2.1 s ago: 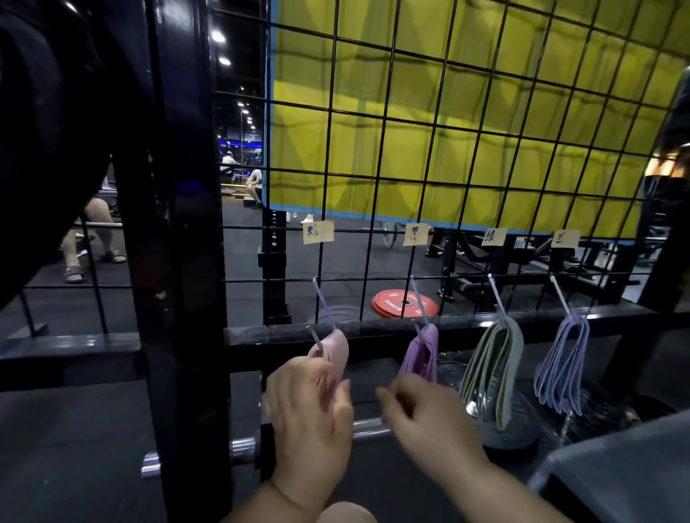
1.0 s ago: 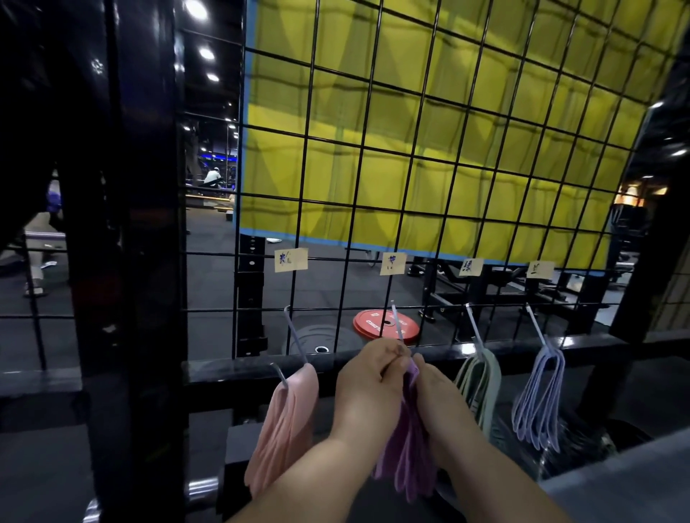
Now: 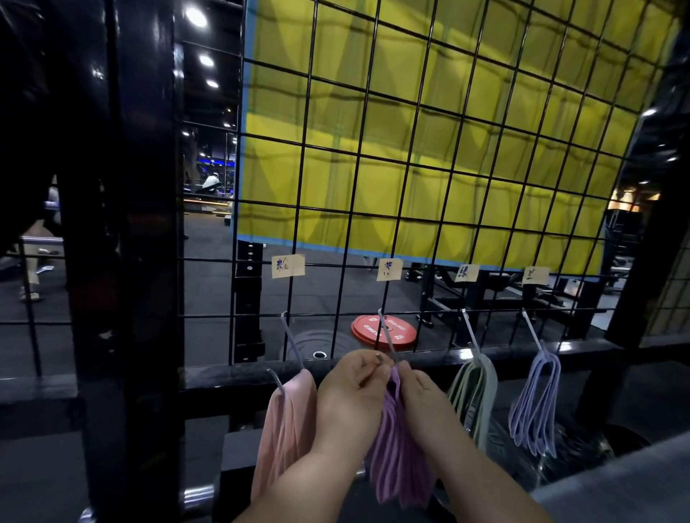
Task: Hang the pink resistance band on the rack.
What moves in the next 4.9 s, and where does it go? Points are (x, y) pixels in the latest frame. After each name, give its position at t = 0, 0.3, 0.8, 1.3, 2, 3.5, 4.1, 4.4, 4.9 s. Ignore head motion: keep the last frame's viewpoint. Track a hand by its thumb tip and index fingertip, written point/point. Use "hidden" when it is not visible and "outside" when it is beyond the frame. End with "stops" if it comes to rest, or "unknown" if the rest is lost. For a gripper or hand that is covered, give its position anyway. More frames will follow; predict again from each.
bunch of purple resistance bands: (397, 440) (389, 438) (413, 446) (417, 446) (407, 440) (401, 450) (396, 456) (395, 434) (395, 429)
left hand: (384, 365)/(390, 360) (387, 389)/(398, 363) (390, 383)/(401, 353) (398, 383)/(402, 359) (386, 378)/(399, 365) (395, 395)/(383, 413) (393, 400)/(379, 414) (402, 432)/(391, 434) (403, 457)/(389, 446)
right hand: (405, 357)/(387, 375) (404, 368)/(379, 381) (396, 370)/(375, 384) (399, 372)/(373, 375) (402, 371)/(387, 370) (395, 391)/(378, 408) (393, 399)/(385, 419) (402, 429)/(393, 452) (402, 440)/(400, 466)

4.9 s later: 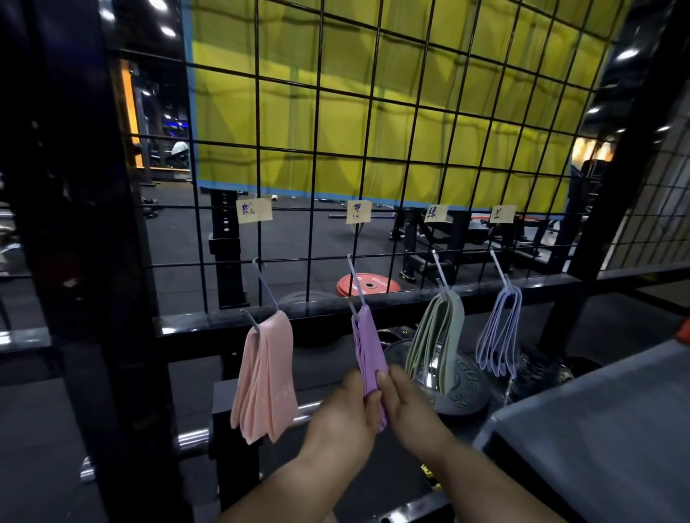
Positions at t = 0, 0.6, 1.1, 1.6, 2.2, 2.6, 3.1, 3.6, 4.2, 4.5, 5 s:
bunch of purple resistance bands: (370, 361) (353, 348) stops
bunch of green resistance bands: (437, 342) (448, 328) (448, 340) (460, 328) (452, 339) (451, 348) (451, 349) (455, 346) (444, 313) (443, 325) (444, 335)
left hand: (376, 382)/(364, 375) (448, 320)/(446, 301) (442, 288)/(451, 279) (458, 268)/(466, 266) (441, 281)/(448, 287) (440, 301)/(451, 281) (437, 299)/(449, 284) (448, 298)/(447, 283) (452, 313)/(444, 289) (451, 325)/(437, 295) (457, 340)/(434, 317)
right hand: (375, 369)/(375, 391) (481, 308)/(476, 315) (454, 291)/(435, 306) (450, 294)/(435, 302) (455, 297)/(437, 313) (456, 295)/(437, 300) (453, 306)/(441, 292) (465, 300)/(443, 296) (448, 313)/(430, 323) (447, 336)/(434, 345) (458, 363)/(441, 358)

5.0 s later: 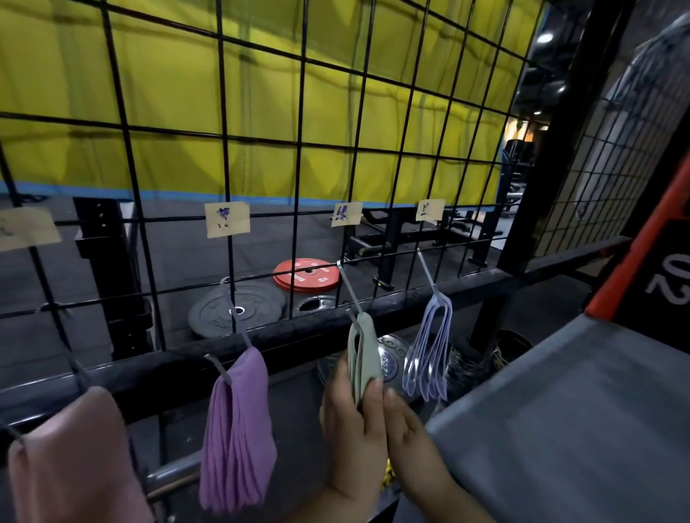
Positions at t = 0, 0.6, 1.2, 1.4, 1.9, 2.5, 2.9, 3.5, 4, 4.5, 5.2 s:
bunch of green resistance bands: (364, 367) (366, 375) (349, 370) stops
bunch of lavender-blue resistance bands: (429, 348) (429, 348) (429, 348) (439, 319) (450, 319) (458, 296) (446, 313) (447, 355) (451, 347) (450, 332) (449, 329)
left hand: (376, 381)/(352, 345) (377, 395)/(355, 373) (446, 375)/(450, 339) (439, 318)/(428, 281) (439, 287)/(438, 273) (443, 282)/(465, 283) (426, 289)/(442, 279) (426, 306)/(432, 285) (423, 310)/(437, 295) (438, 311)/(421, 284) (451, 323)/(419, 289)
right hand: (382, 397)/(361, 395) (374, 397)/(369, 419) (465, 353)/(455, 367) (477, 305)/(466, 306) (450, 292)/(426, 305) (449, 288)/(430, 299) (446, 279)/(426, 302) (436, 304)/(416, 317) (429, 310)/(431, 329) (430, 320)/(409, 322) (435, 336)/(416, 333)

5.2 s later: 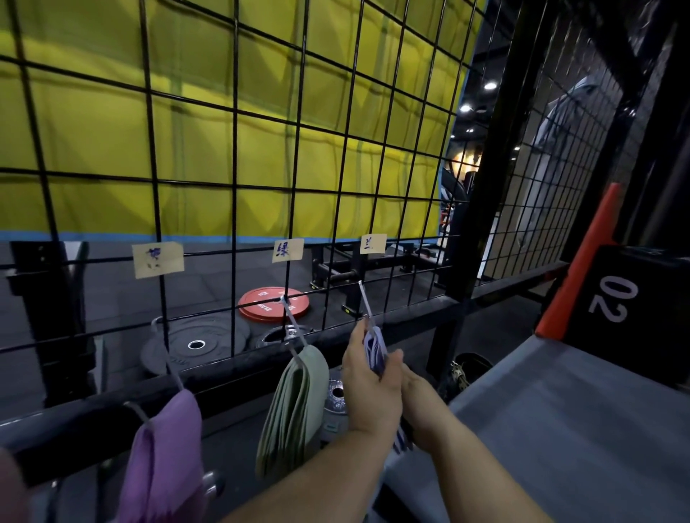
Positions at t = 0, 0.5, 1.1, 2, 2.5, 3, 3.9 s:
bunch of lavender-blue resistance bands: (377, 361) (382, 370) (383, 373) (380, 385) (375, 387) (358, 393) (358, 393)
left hand: (395, 352)/(365, 319) (407, 374)/(381, 378) (389, 388)/(373, 388) (380, 405)/(365, 406) (384, 423)/(364, 413) (389, 479)/(368, 462) (277, 368)/(282, 341)
right hand: (382, 365)/(365, 363) (394, 391)/(372, 392) (396, 410)/(379, 415) (389, 424)/(378, 427) (407, 420)/(399, 419) (400, 399)/(388, 399) (316, 363)/(302, 353)

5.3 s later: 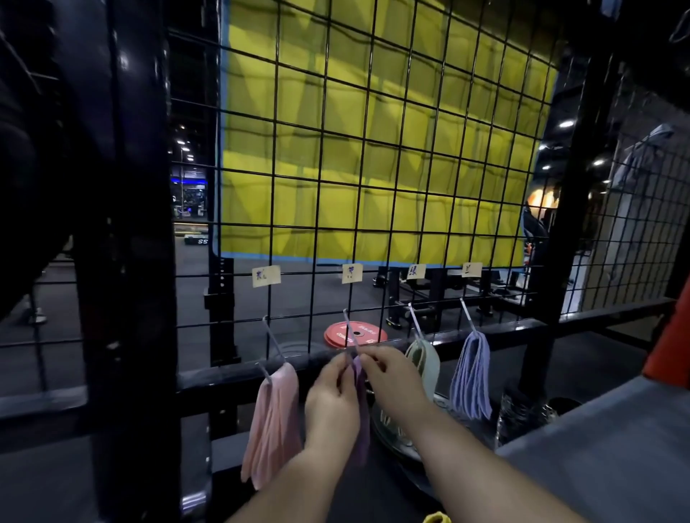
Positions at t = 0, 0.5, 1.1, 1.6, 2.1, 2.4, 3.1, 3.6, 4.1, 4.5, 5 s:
bunch of pink resistance bands: (273, 425) (273, 425) (273, 425) (283, 430) (269, 437) (267, 444) (269, 447) (262, 423) stops
bunch of purple resistance bands: (360, 410) (358, 417) (339, 414) (333, 436) (333, 436) (333, 436) (333, 436) (341, 424) (348, 393) stops
bunch of green resistance bands: (425, 372) (425, 372) (425, 372) (425, 372) (425, 372) (425, 372) (425, 372) (425, 372) (428, 392) stops
left hand: (347, 368)/(349, 351) (348, 367)/(355, 357) (312, 368)/(325, 341) (259, 378)/(247, 356) (264, 373)/(267, 354) (263, 373)/(265, 357) (266, 367)/(248, 338) (329, 345)/(330, 332) (416, 350)/(421, 343) (423, 357)/(425, 338) (416, 357)/(418, 333)
right hand: (365, 358)/(353, 358) (360, 355)/(347, 354) (347, 335)/(337, 332) (288, 362)/(284, 346) (278, 368)/(275, 354) (277, 369)/(273, 355) (282, 369)/(277, 355) (345, 353)/(336, 349) (448, 359)/(439, 355) (443, 362)/(421, 345) (433, 359)/(422, 342)

